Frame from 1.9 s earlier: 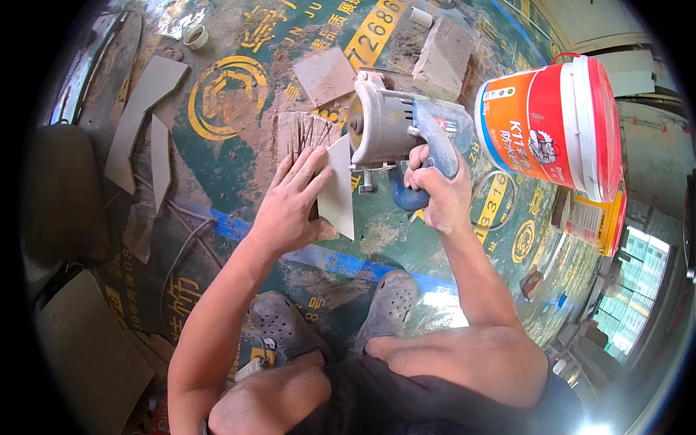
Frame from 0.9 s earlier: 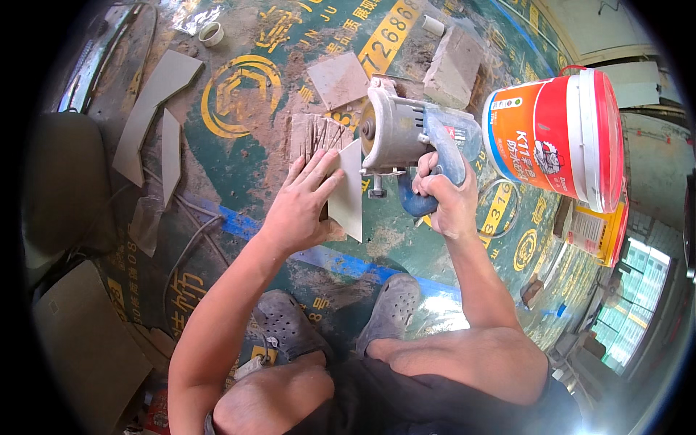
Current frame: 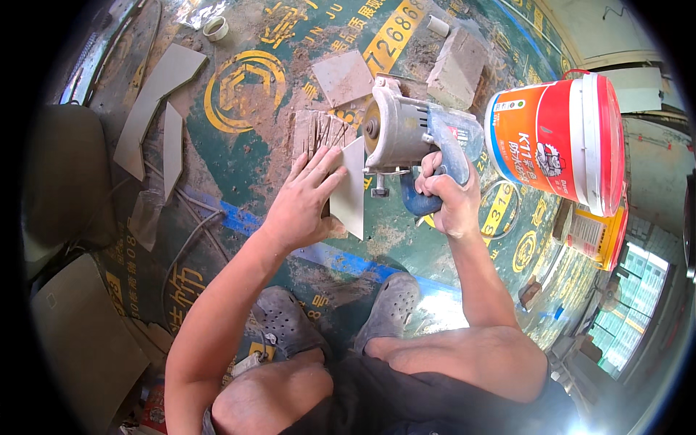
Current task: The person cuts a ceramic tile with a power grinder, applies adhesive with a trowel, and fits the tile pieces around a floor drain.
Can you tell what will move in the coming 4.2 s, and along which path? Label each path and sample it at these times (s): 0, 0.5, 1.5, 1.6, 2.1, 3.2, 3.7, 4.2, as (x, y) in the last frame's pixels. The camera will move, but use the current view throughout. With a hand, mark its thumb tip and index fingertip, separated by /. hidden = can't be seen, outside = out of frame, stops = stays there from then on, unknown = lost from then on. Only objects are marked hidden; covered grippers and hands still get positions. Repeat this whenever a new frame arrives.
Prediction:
blue-handled circular tile saw: (419, 135) (419, 135) (419, 139) (418, 140) (417, 144) (416, 156) (416, 161) (414, 168)
right hand: (432, 181)/(436, 167) (434, 183)/(437, 170) (436, 187)/(437, 171) (437, 187)/(436, 170) (438, 190)/(437, 174) (440, 199)/(440, 185) (439, 204)/(440, 188) (441, 210)/(441, 191)

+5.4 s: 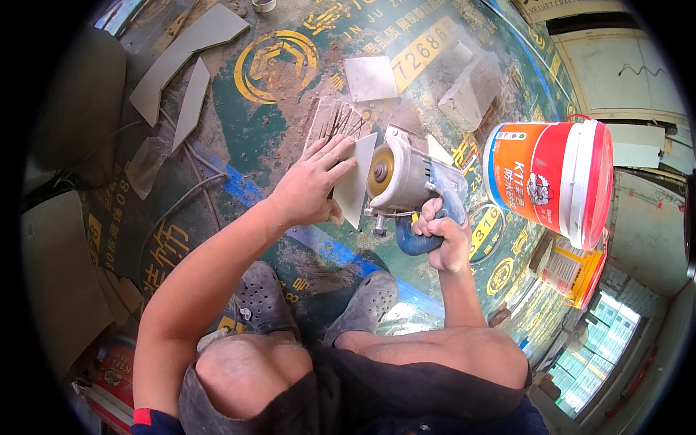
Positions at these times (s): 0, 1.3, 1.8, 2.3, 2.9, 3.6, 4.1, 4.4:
blue-handled circular tile saw: (414, 183) (411, 197) (409, 201) (408, 205) (407, 210) (404, 217) (402, 220) (401, 222)
right hand: (435, 224)/(436, 208) (434, 238)/(435, 221) (434, 240)/(434, 225) (432, 244)/(432, 230) (430, 248)/(432, 233) (431, 251)/(430, 240) stops

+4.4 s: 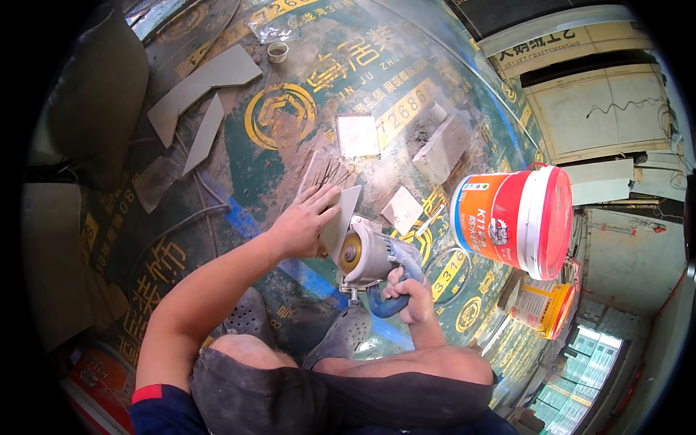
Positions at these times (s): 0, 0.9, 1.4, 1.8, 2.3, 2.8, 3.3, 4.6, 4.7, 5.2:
white trapezoid tile piece: (338, 223) (343, 217) (332, 216) (380, 196) hidden hidden hidden hidden hidden hidden
blue-handled circular tile saw: (377, 258) (394, 271) (441, 274) (472, 256) (472, 256) hidden hidden hidden hidden hidden
left hand: (320, 250)/(339, 209) (333, 251)/(339, 208) (336, 232)/(328, 206) (396, 198)/(375, 205) unknown
right hand: (401, 288)/(399, 277) (419, 295)/(414, 284) (461, 302)/(453, 298) (457, 360)/(452, 361) (673, 210)/(651, 195) unknown

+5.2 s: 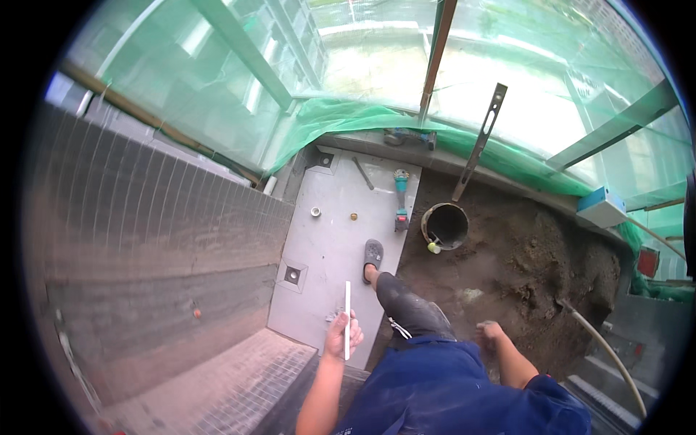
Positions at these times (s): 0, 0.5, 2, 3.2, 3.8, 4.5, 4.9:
white trapezoid tile piece: (348, 320) (309, 239) (370, 192) (372, 199) (370, 201) stops
teal cordless angle grinder: (401, 198) (401, 198) (392, 224) (380, 232) (387, 231) stops
left hand: (339, 313)/(356, 316) (308, 234)/(308, 243) (369, 182)/(373, 188) (373, 189)/(375, 196) (374, 191)/(375, 198) stops
right hand: (480, 324)/(479, 327) (415, 257)/(414, 262) (386, 233)/(389, 232) (376, 240)/(379, 238) (382, 241)/(385, 240) stops

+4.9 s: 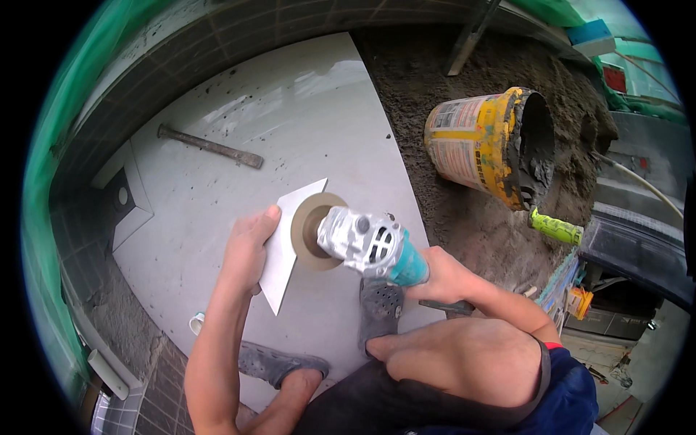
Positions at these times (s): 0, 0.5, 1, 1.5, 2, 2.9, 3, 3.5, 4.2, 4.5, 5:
white trapezoid tile piece: (283, 241) (287, 247) (292, 247) (295, 248) (298, 234) (299, 254) (299, 254) (292, 252) (295, 250) (298, 235) (292, 245)
teal cordless angle grinder: (402, 262) (401, 270) (410, 259) (413, 251) (404, 295) (414, 248) (415, 247) (407, 272) (412, 265) (408, 286) (408, 267)
left hand: (274, 207)/(290, 223) (281, 212)/(299, 227) (281, 215)/(297, 227) (280, 218)/(296, 231) (280, 210)/(296, 220) (284, 219)/(300, 234) (283, 218)/(300, 233) (286, 218)/(304, 234) (282, 218)/(298, 236) (281, 212)/(298, 223) (282, 212)/(304, 228)
right hand: (410, 295)/(405, 277) (412, 296)/(409, 281) (417, 289)/(414, 277) (419, 285)/(418, 272) (415, 317)/(403, 297) (421, 279)/(418, 270) (421, 279)/(419, 269) (414, 300)/(412, 286) (419, 295)/(416, 283) (417, 310)/(410, 295) (413, 296)/(411, 285)

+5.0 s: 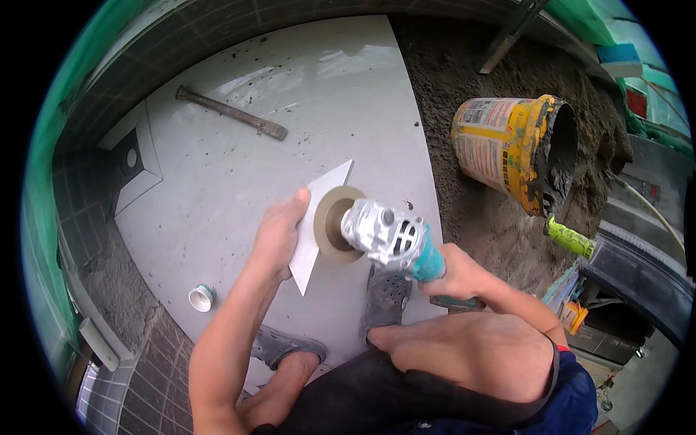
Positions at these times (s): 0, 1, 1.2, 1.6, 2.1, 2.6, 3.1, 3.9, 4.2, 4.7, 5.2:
white trapezoid tile piece: (309, 223) (304, 231) (304, 229) (302, 228) (222, 234) (171, 292) (158, 245) (192, 156) (141, 185) (151, 191) (247, 190)
teal cordless angle grinder: (423, 258) (423, 239) (425, 233) (420, 255) (429, 175) (442, 192) (449, 192) (408, 161) (397, 155) (404, 156) (353, 142)
left hand: (302, 187)/(323, 207) (299, 192)/(309, 218) (296, 193)/(306, 220) (299, 191)/(316, 215) (228, 231)/(227, 236) (200, 292)/(165, 267) (152, 250)/(150, 211) (183, 163)/(187, 151) (129, 190)/(135, 184) (150, 212)/(154, 200) (207, 203)/(178, 190)
right hand: (425, 288)/(423, 277) (427, 275)/(427, 265) (426, 271)/(427, 262) (423, 284)/(422, 273) (410, 203)/(405, 201) (425, 220)/(408, 218) (455, 219)/(425, 226) (396, 188)/(401, 183) (387, 176)/(395, 170) (402, 179)/(414, 174) (248, 181)/(265, 179)

